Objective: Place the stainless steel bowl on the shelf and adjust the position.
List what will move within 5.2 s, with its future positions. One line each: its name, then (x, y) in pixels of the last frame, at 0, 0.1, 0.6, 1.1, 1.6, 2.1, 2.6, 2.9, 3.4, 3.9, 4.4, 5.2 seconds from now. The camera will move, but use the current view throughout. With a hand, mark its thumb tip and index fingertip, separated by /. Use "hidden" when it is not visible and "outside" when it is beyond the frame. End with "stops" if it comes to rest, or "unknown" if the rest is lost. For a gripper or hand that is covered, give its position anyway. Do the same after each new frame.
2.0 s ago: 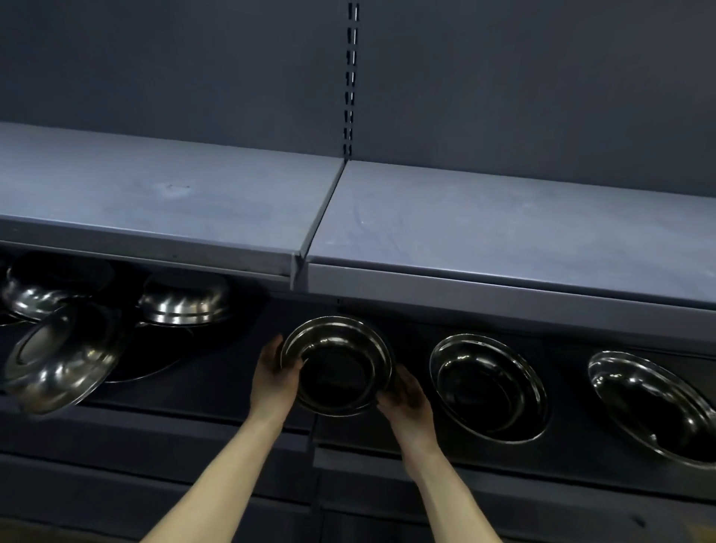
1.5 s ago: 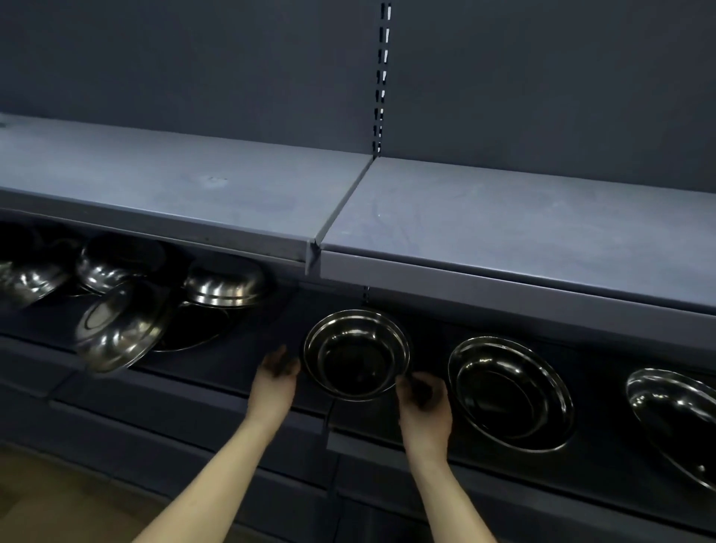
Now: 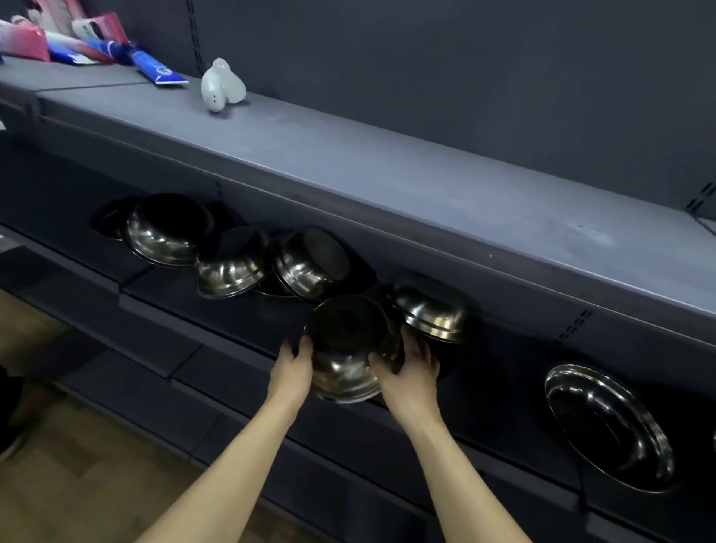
stainless steel bowl: (351, 348) (348, 348) (363, 307) (470, 353) (593, 397) (597, 420) (607, 428) stops
stainless steel bowl: (432, 308) (432, 308) (432, 308) (432, 308) (432, 308) (432, 308) (432, 308) (433, 308) (427, 308) (430, 312) (445, 307) (533, 371)
left hand: (305, 332)/(286, 334) (310, 334)/(295, 336) (334, 332)/(303, 297) (420, 334)/(420, 301) (523, 395)/(525, 353) (533, 412)/(532, 383) (477, 367)/(483, 347) (434, 327)/(419, 308) (426, 301)/(395, 279) (424, 314)/(402, 289) (428, 315)/(406, 284) (491, 361)/(481, 336)
right hand: (372, 351)/(401, 322) (366, 353)/(397, 324) (414, 336)/(428, 316) (558, 360)/(551, 347) (687, 453)/(696, 440) (659, 467)/(665, 463) (550, 417)/(556, 399) (473, 366)/(485, 352) (438, 324)/(454, 320) (442, 338)/(476, 307) (502, 352)/(520, 331) (626, 423)/(620, 413)

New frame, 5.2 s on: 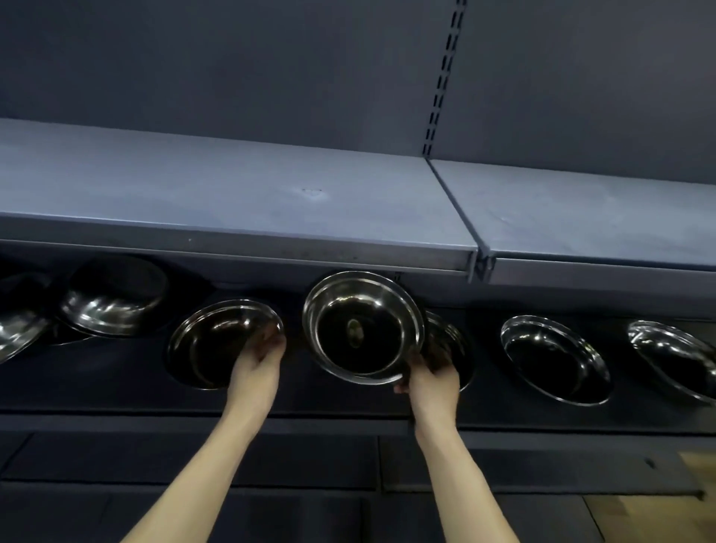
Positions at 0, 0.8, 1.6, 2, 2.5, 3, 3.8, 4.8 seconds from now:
stainless steel bowl: (362, 327) (423, 350) stops
stainless steel bowl: (114, 296) (114, 296) (114, 296) (114, 296) (114, 296) (118, 294) (117, 280) (197, 316)
left hand: (283, 334)/(278, 313) (321, 362)/(321, 336) (129, 395)/(139, 373) (133, 379)/(142, 358) (98, 356)/(105, 333) (77, 306)/(62, 280) (56, 317)/(18, 277) (125, 309)/(128, 295)
right hand: (409, 347)/(408, 340) (431, 375)/(449, 356) (210, 386)/(208, 365) (198, 361)/(196, 341) (159, 333)/(162, 314) (116, 288)/(164, 286) (157, 274)/(171, 274) (232, 323)/(238, 317)

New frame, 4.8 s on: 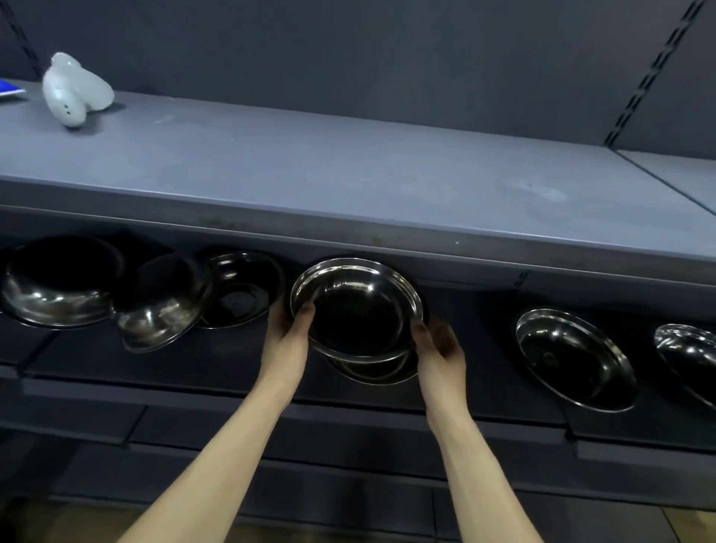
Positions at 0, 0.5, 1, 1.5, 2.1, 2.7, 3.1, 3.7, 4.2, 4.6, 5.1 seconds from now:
stainless steel bowl: (371, 371) (371, 371) (379, 388) (404, 391) hidden hidden hidden hidden hidden hidden hidden
stainless steel bowl: (356, 310) (371, 332) (377, 338) (402, 344) (399, 362) stops
stainless steel bowl: (162, 302) (162, 302) (162, 302) (162, 302) (162, 302) (171, 300) (176, 299) (198, 277) (339, 290) (383, 326) (392, 336)
left hand: (310, 302)/(300, 286) (333, 329)/(313, 324) (345, 339)/(320, 318) (373, 354)/(366, 321) (254, 335)/(248, 309) (127, 319)/(133, 311) (126, 297)/(119, 292) (131, 304)/(107, 280) (277, 318)/(234, 274) (325, 307)/(312, 282) (375, 340)/(340, 303)
right hand: (414, 323)/(412, 315) (422, 342)/(427, 335) (419, 351)/(424, 344) (442, 361)/(467, 349) (346, 332)/(357, 303) (173, 316)/(191, 278) (159, 320)/(186, 274) (197, 318)/(230, 277) (414, 315)/(401, 294) (476, 338)/(471, 328) (445, 352)/(463, 334)

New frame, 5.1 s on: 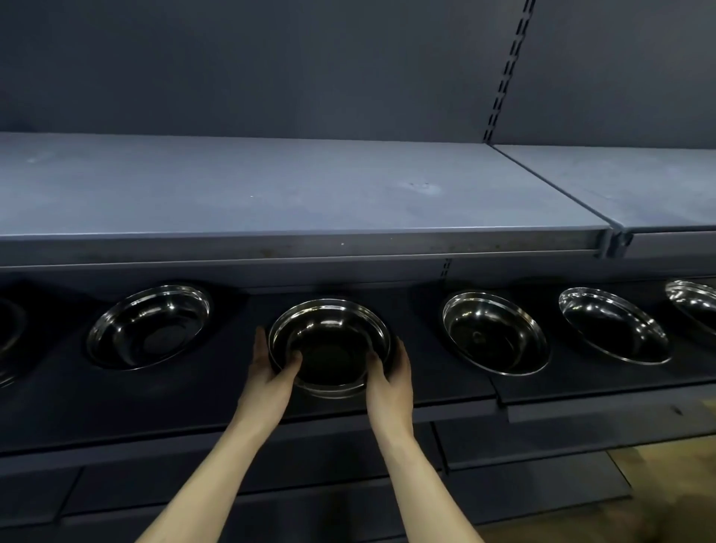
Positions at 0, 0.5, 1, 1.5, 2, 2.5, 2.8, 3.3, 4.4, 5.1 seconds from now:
stainless steel bowl: (11, 339) (11, 339) (11, 339) (11, 339) (11, 339) (11, 339) outside outside outside outside
left hand: (301, 348)/(264, 319) (306, 348)/(271, 321) (287, 339)/(259, 312) (256, 375)/(241, 355) (131, 408)/(129, 388) outside outside outside outside outside
right hand: (369, 348)/(388, 328) (370, 342)/(388, 324) (372, 347)/(407, 331) (363, 348)/(387, 326) (212, 393)/(200, 376) outside outside/(6, 335) outside/(36, 317) (35, 352)/(20, 358) (127, 345)/(178, 323)

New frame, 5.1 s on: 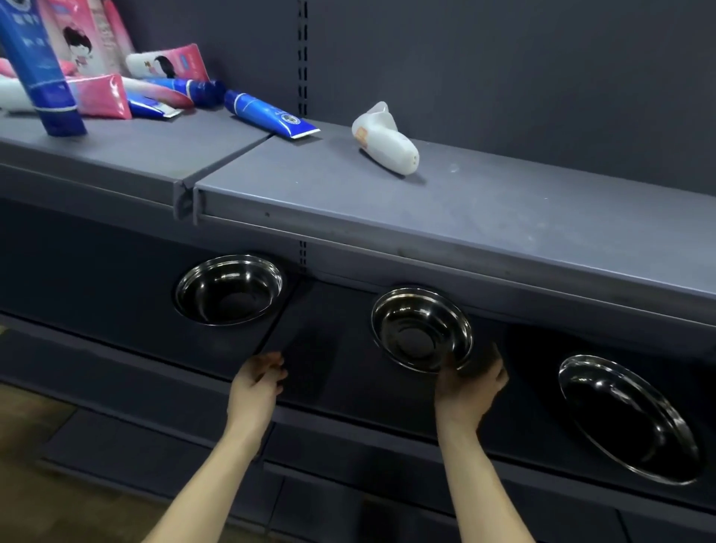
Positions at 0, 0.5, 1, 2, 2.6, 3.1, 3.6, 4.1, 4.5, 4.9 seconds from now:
stainless steel bowl: (422, 329) (399, 341) (399, 341) (399, 341) hidden hidden hidden hidden hidden hidden
stainless steel bowl: (228, 289) (229, 291) (243, 298) (429, 323) (417, 327) (417, 327) (417, 327) (417, 327) (417, 327) hidden
left hand: (276, 369)/(282, 354) (223, 311)/(200, 324) (225, 322)/(221, 316) (324, 355)/(330, 344) (348, 358)/(352, 347) (378, 335)/(361, 311) (475, 383)/(475, 355) outside outside outside
right hand: (442, 351)/(483, 342) (317, 370)/(315, 355) (317, 371)/(317, 354) (443, 343)/(474, 346) (441, 374)/(436, 373) (480, 411)/(473, 401) (547, 435)/(552, 410) outside outside outside

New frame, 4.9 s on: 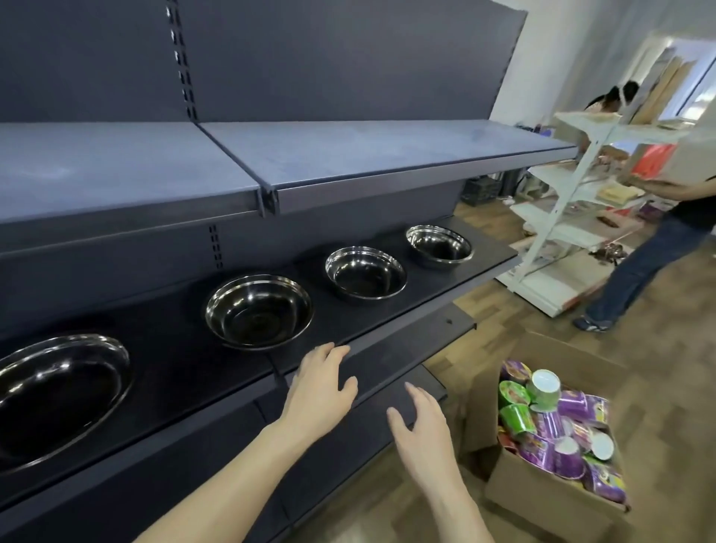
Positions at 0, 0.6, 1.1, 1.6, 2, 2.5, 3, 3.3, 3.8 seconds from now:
stainless steel bowl: (439, 245) (439, 245) (439, 245) (439, 247) (438, 249) (441, 253) (450, 257) stops
left hand: (353, 374)/(346, 341) (413, 290)/(402, 274) (455, 269)/(443, 255) (445, 259)/(425, 247) (436, 262)/(415, 250) (453, 269)/(432, 256) (466, 283)/(446, 273) (468, 284)/(446, 274) (458, 287)/(435, 275)
right hand: (393, 403)/(406, 378) (440, 311)/(445, 297) (469, 269)/(473, 258) (464, 248)/(475, 242) (463, 247)/(462, 243) (469, 254)/(466, 249) (480, 263)/(473, 253) (479, 263)/(473, 254) (485, 244)/(477, 240)

